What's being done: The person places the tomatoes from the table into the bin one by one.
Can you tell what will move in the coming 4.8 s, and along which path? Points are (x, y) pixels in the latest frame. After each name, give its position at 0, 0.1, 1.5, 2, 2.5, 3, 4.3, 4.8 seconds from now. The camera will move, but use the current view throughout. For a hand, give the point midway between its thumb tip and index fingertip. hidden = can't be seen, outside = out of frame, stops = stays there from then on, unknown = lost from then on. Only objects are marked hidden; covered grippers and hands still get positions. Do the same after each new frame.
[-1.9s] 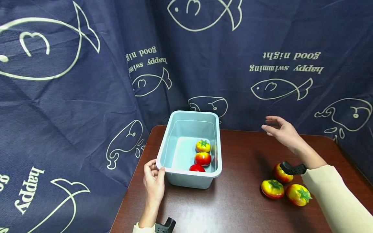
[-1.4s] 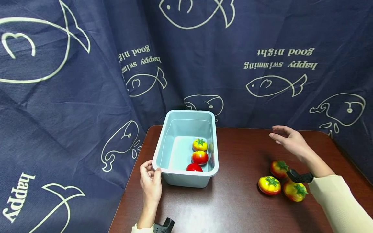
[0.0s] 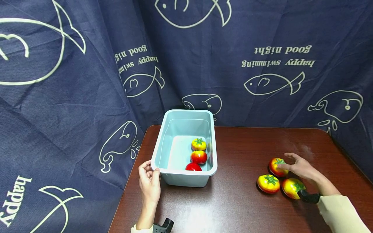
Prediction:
red and yellow tomato: (279, 167) (279, 167) (275, 158) (269, 146) (263, 139) (256, 134) (238, 125) (229, 121)
right hand: (286, 161) (284, 163) (278, 157) (271, 146) (265, 138) (259, 133) (241, 123) (233, 118)

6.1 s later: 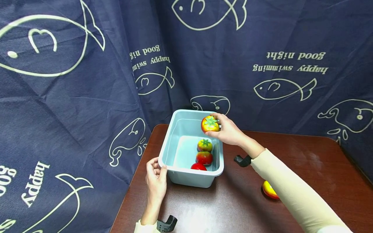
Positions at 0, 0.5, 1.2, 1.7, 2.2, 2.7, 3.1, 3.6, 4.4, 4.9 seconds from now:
red and yellow tomato: (210, 125) (200, 130) (194, 130) (186, 130) (180, 133) (177, 137) (176, 140) (175, 143) (181, 165) (181, 165)
right hand: (212, 124) (201, 130) (196, 130) (189, 129) (182, 133) (179, 137) (178, 141) (177, 143) (176, 144) (198, 129)

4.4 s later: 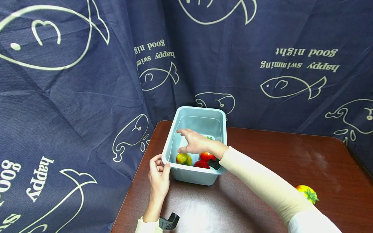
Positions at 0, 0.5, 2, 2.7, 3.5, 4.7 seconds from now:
right hand: (180, 141) (203, 127) (263, 131) (282, 148) (302, 166) (307, 190)

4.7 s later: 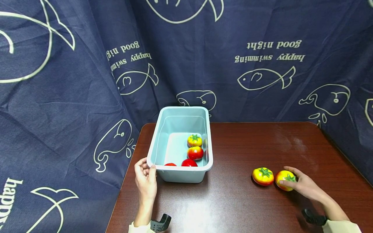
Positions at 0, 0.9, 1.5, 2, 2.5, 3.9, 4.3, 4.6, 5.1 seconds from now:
red and yellow tomato: (286, 180) (285, 178) (286, 171) (281, 155) (262, 136) (197, 119) (193, 118) (189, 118) (182, 117)
right hand: (286, 175) (288, 177) (290, 170) (283, 153) (265, 135) (201, 118) (197, 117) (192, 116) (185, 116)

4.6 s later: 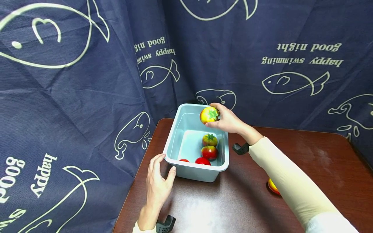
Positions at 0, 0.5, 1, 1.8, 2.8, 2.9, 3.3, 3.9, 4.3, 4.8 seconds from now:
red and yellow tomato: (209, 116) (202, 115) (192, 120) (185, 129) (183, 132) (183, 132) (183, 136) (194, 153) stops
right hand: (212, 115) (205, 114) (195, 118) (187, 129) (185, 132) (185, 132) (185, 132) (196, 124) (214, 116) (232, 116)

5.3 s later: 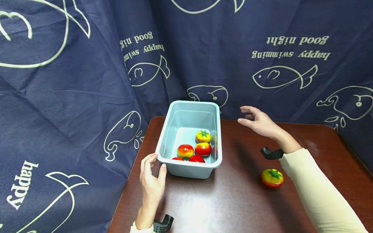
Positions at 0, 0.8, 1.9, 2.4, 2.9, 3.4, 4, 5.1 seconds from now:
red and yellow tomato: (272, 178) (272, 178) (272, 178) (272, 178) (277, 177) (279, 179) (276, 173) (261, 131)
right hand: (243, 114) (265, 134) (278, 161) (274, 166) (274, 174) (275, 180) (273, 173) (257, 134)

